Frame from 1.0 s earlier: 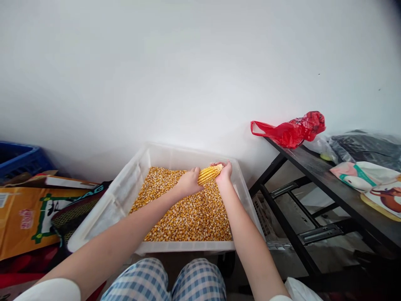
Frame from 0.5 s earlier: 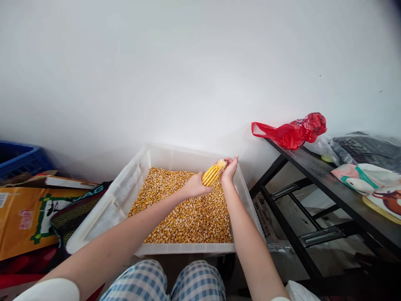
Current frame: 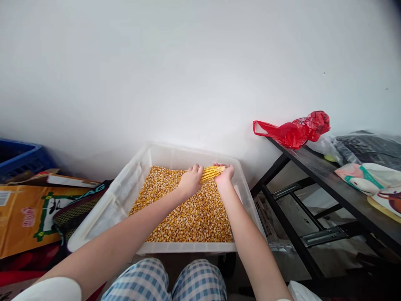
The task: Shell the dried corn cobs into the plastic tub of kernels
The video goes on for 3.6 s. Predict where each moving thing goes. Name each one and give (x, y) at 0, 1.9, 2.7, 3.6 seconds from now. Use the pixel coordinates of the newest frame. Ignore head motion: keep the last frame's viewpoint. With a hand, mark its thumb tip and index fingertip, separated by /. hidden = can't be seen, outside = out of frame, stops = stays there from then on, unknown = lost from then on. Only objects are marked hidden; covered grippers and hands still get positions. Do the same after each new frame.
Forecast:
dried yellow corn cob: (211, 173) (214, 174) (210, 168) (207, 165)
left hand: (201, 184)/(203, 174) (206, 190)/(205, 179) (204, 185)/(201, 179) (211, 187)/(205, 174)
right hand: (231, 163)/(224, 165) (236, 161)/(222, 162) (226, 159)/(213, 160) (218, 155)/(206, 159)

